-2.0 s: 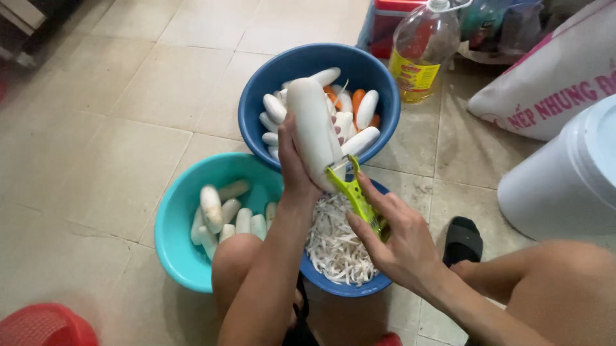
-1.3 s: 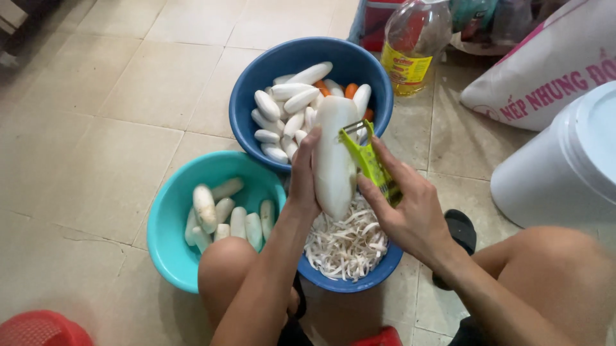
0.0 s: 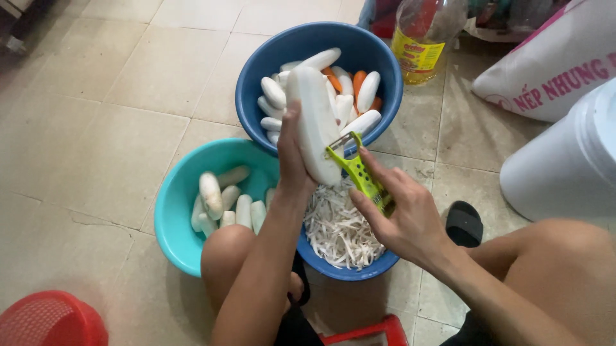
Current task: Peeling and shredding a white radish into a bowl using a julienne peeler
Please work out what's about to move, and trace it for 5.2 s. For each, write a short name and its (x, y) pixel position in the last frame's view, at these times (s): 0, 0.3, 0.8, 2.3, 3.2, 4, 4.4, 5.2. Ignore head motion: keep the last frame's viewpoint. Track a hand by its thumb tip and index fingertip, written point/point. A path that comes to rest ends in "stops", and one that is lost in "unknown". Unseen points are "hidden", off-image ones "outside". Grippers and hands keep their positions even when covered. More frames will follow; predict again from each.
large white radish: (315, 125) (337, 143) (347, 154) (345, 155) (336, 144) (314, 125) (303, 122) (350, 153)
lime green peeler: (360, 174) (386, 149) (392, 139) (391, 140) (373, 159) (359, 185) (358, 186) (394, 138)
left hand: (293, 105)/(322, 98) (323, 118)/(340, 100) (338, 132)/(350, 111) (344, 135)/(342, 104) (327, 124)/(333, 102) (299, 112)/(312, 95) (282, 106)/(307, 94) (345, 134)/(352, 110)
right hand: (354, 197)/(363, 146) (375, 166)/(389, 118) (380, 158)/(396, 111) (376, 158)/(391, 110) (362, 180)/(376, 133) (354, 206)/(364, 158) (351, 205)/(361, 158) (383, 159)/(400, 112)

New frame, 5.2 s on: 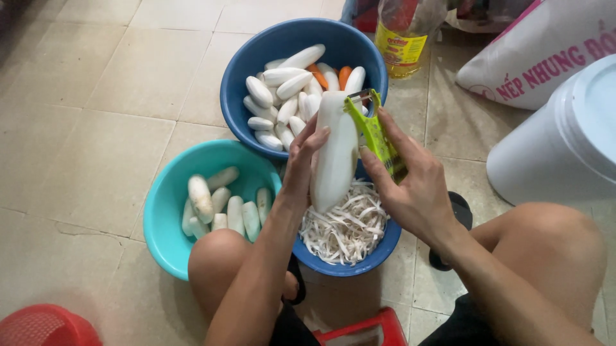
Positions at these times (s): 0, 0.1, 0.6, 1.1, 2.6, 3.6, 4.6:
large white radish: (334, 151) (335, 152) (289, 124) (312, 135) (266, 121) (337, 151) (323, 143)
lime green peeler: (374, 134) (375, 133) (340, 187) (352, 156) (337, 188) (376, 135) (356, 146)
left hand: (327, 132)/(334, 108) (328, 135)/(335, 108) (270, 106)/(285, 95) (301, 119)/(308, 98) (237, 101)/(264, 93) (331, 141)/(335, 112) (316, 122)/(329, 113)
right hand: (365, 155)/(379, 107) (364, 156)/(381, 107) (334, 208)/(341, 159) (345, 178)/(355, 130) (331, 208)/(334, 164) (368, 155)/(380, 109) (347, 168)/(358, 121)

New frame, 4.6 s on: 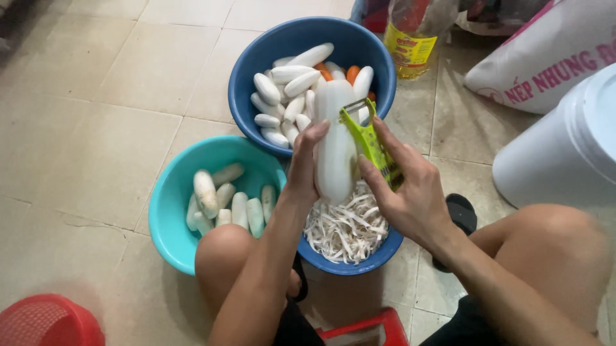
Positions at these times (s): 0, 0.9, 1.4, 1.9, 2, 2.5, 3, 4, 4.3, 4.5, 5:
large white radish: (335, 140) (312, 124) (294, 120) (327, 133) (334, 139) (342, 150) (324, 129) (344, 148) (347, 150) (340, 144) (284, 116)
lime green peeler: (370, 143) (352, 174) (353, 179) (379, 141) (376, 140) (385, 134) (363, 164) (384, 132) (386, 132) (380, 139) (349, 185)
left hand: (330, 119)/(342, 111) (297, 108)/(320, 99) (269, 98)/(293, 86) (308, 113)/(321, 92) (322, 118)/(331, 99) (334, 133)/(344, 107) (307, 105)/(321, 100) (340, 130)/(346, 109) (345, 135)/(349, 107) (336, 126)/(340, 106) (250, 98)/(275, 79)
right hand: (360, 165)/(373, 119) (347, 194)/(357, 147) (347, 200)/(355, 152) (370, 163)/(385, 115) (368, 163)/(381, 116) (377, 155)/(388, 108) (356, 186)/(365, 140) (375, 156)/(389, 108) (378, 154)/(392, 107) (372, 162)/(385, 113) (344, 206)/(351, 158)

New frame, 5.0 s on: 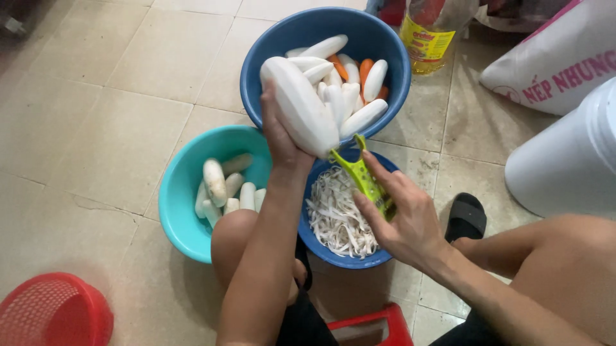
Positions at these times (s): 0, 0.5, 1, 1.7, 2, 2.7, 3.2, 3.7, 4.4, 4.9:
large white radish: (299, 106) (357, 137) (362, 142) (299, 108) (323, 115) (358, 140) (324, 109) (360, 139) (305, 106) (350, 131)
lime green peeler: (364, 178) (395, 130) (402, 126) (359, 187) (370, 161) (400, 124) (369, 171) (403, 123) (367, 181) (389, 145)
left hand: (267, 87)/(291, 69) (351, 114)/(361, 105) (358, 122)/(368, 106) (261, 83)/(287, 68) (309, 92)/(324, 81) (353, 119)/(362, 100) (307, 86)/(329, 80) (356, 121)/(363, 101) (271, 79)/(300, 63) (337, 107)/(360, 104)
right hand: (358, 199)/(367, 151) (385, 151)/(401, 105) (393, 147)/(408, 100) (354, 206)/(361, 159) (362, 184)/(374, 135) (389, 148)/(407, 98) (364, 192)/(373, 143) (394, 146)/(411, 98) (362, 202)/(370, 155) (382, 167)/(395, 120)

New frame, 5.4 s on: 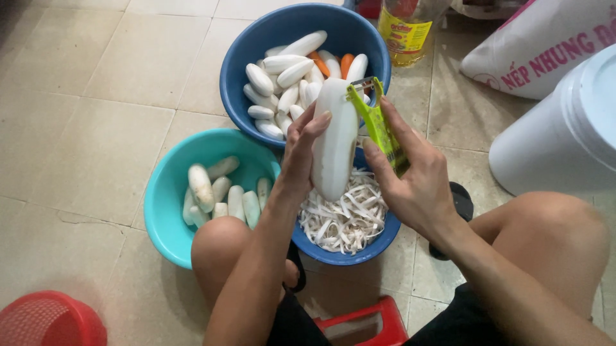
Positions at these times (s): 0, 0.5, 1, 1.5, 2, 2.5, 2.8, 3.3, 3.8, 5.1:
large white radish: (333, 139) (277, 105) (323, 134) (334, 142) (266, 105) (293, 135) (302, 152) (273, 102) stops
lime green peeler: (376, 123) (338, 197) (358, 145) (377, 129) (344, 194) (390, 130) (418, 110) (415, 121) (404, 160) (385, 174)
left hand: (329, 118)/(341, 97) (242, 89)/(264, 74) (305, 106)/(341, 99) (326, 117)/(345, 106) (230, 88)/(264, 72) (270, 106)/(294, 106) (308, 135)/(303, 140) (308, 142)/(305, 137) (326, 296)/(321, 302) (265, 208)/(248, 202)
right hand: (366, 147)/(383, 97) (334, 220)/(336, 172) (352, 170)/(364, 119) (368, 153)/(384, 104) (342, 219)/(343, 171) (381, 152)/(393, 105) (409, 132)/(423, 85) (403, 139)/(415, 94) (381, 164)/(387, 135) (361, 181)/(372, 153)

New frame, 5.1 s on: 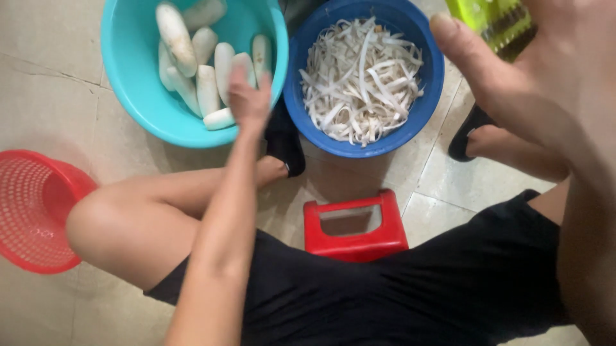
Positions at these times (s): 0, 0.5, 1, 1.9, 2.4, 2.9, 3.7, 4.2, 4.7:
lime green peeler: (491, 19) outside (412, 3) outside outside outside outside outside (467, 21)
white radish with brown stains: (176, 39) (176, 39) (181, 30) outside outside outside outside outside outside
left hand: (264, 73)/(242, 62) (216, 92)/(182, 88) (205, 44)/(166, 33) outside outside outside outside outside outside
right hand: (440, 30)/outside (392, 45)/outside (396, 40)/outside (539, 24)/outside outside outside (481, 26)/outside (473, 49)/outside (445, 77)/outside

